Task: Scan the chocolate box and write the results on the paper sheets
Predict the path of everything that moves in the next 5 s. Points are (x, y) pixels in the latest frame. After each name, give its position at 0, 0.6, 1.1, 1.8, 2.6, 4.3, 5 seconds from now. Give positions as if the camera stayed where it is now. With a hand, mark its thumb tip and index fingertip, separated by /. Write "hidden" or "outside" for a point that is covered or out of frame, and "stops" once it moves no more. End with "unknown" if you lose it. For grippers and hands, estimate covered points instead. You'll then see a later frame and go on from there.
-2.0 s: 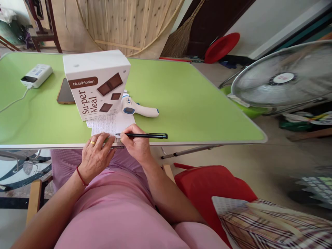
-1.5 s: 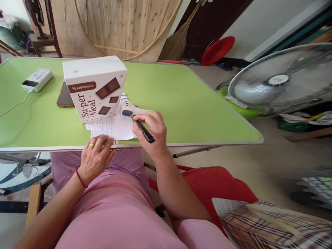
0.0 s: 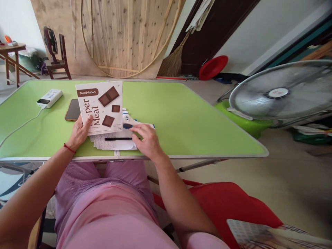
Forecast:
white and blue infrared thermometer: (133, 122) (134, 120) (113, 133) (112, 134) (111, 134) (134, 127) (134, 127)
black pen: (119, 139) (119, 139) (119, 139) (119, 139) (119, 139) (119, 140) (133, 151)
right hand: (133, 134)/(128, 129) (127, 132)/(128, 124) (107, 137)/(108, 137) (104, 136)/(105, 137) (104, 137)/(105, 138) (130, 139)/(127, 140) (115, 147)/(113, 146)

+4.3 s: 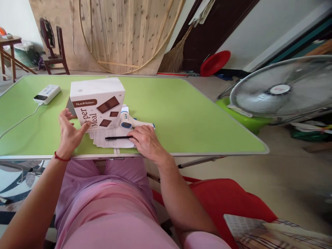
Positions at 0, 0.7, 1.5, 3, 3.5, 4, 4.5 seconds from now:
black pen: (119, 138) (134, 149) (142, 151) (141, 151) (141, 152) (141, 152) (145, 153)
right hand: (130, 137)/(128, 137) (115, 144)/(114, 143) (122, 146)/(125, 152) (121, 147)/(124, 152) (122, 147)/(125, 152) (122, 147)/(125, 152) (125, 147)/(127, 152)

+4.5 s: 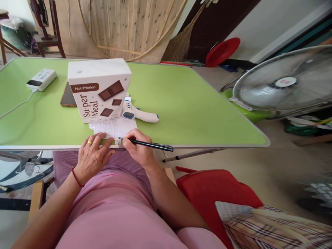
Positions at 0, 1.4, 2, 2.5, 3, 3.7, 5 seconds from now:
white and blue infrared thermometer: (137, 113) (137, 113) (137, 113) (137, 113) (137, 113) (146, 96) (113, 122)
black pen: (146, 144) (143, 143) (148, 142) (135, 128) (127, 121) (132, 124) (132, 124)
left hand: (113, 150)/(112, 139) (113, 149)/(112, 139) (113, 150)/(112, 139) (112, 150)/(112, 140) (92, 112)/(81, 93) (89, 96)/(91, 95) (90, 97)/(93, 96)
right hand: (125, 138)/(127, 143) (124, 138)/(126, 143) (126, 136)/(127, 138) (141, 124)/(136, 124) (140, 125)/(135, 124) (138, 108)/(142, 100) (108, 124)/(106, 128)

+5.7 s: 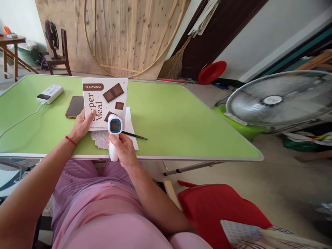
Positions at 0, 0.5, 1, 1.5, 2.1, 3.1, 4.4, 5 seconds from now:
white and blue infrared thermometer: (115, 132) (132, 121) (133, 119) (139, 125) stops
black pen: (132, 135) (132, 135) (132, 135) (132, 135) (133, 134) (134, 147) (138, 154) (139, 154)
left hand: (94, 110)/(96, 109) (94, 110)/(96, 107) (94, 111)/(95, 109) (94, 111)/(94, 109) (93, 114)/(93, 109) (111, 161)/(110, 150) (111, 159)/(113, 150) (110, 159)/(113, 150)
right hand: (109, 135)/(109, 141) (127, 128)/(123, 126) (135, 125)/(134, 117) (132, 131)/(129, 131) (140, 135)/(136, 136) (118, 145)/(119, 145) (123, 151)/(124, 155) (124, 151)/(124, 154)

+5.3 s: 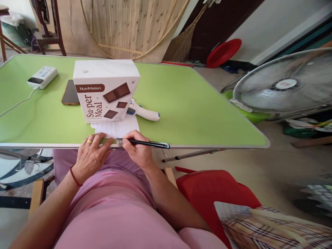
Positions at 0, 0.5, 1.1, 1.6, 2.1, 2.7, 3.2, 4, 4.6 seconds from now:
white Super Meal chocolate box: (106, 91) (106, 91) (106, 91) (106, 91) (106, 91) (106, 91) (106, 91) (101, 90) (117, 56)
white and blue infrared thermometer: (142, 111) (142, 111) (142, 111) (142, 111) (142, 111) (142, 111) (142, 111) (133, 107) (144, 83)
black pen: (144, 143) (145, 143) (147, 144) (146, 144) (147, 143) (145, 143) (161, 140) (126, 123) (126, 123)
right hand: (124, 139)/(125, 144) (125, 139)/(125, 143) (126, 139)/(126, 144) (127, 139)/(127, 144) (127, 138)/(127, 143) (126, 139)/(126, 144) (139, 129)/(137, 128) (135, 115)/(134, 107) (137, 92)/(136, 92)

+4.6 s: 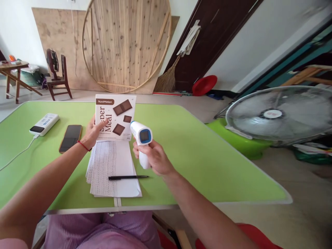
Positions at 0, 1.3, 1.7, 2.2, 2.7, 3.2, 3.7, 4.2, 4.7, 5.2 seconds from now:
white Super Meal chocolate box: (115, 118) (113, 122) (112, 122) (107, 118) (109, 114) (117, 114) (117, 119) (113, 119) stops
white and blue infrared thermometer: (142, 141) (118, 145) (118, 143) (138, 148) (139, 144) (139, 144) (138, 149) (140, 148) (133, 137) (133, 137)
black pen: (128, 178) (128, 178) (128, 178) (128, 178) (128, 178) (166, 156) (147, 154) (147, 152) (152, 138) (138, 149)
stack of written paper sheets: (113, 168) (113, 168) (113, 168) (113, 168) (113, 168) (113, 168) (113, 168) (114, 174) (113, 177) (114, 179)
left hand: (109, 120)/(107, 116) (107, 130)/(103, 129) (106, 130)/(103, 129) (103, 128)/(97, 120) (105, 123)/(98, 116) (110, 122)/(105, 113) (106, 138)/(98, 135) (109, 169)/(102, 146) (133, 201)/(128, 162) (131, 206)/(129, 160)
right hand: (136, 146)/(135, 143) (109, 160)/(112, 162) (109, 159)/(113, 162) (140, 162)/(137, 150) (141, 170)/(139, 170) (149, 152)/(144, 149) (133, 157)/(136, 146) (135, 155)/(135, 146) (141, 136)/(131, 135) (123, 147)/(124, 147)

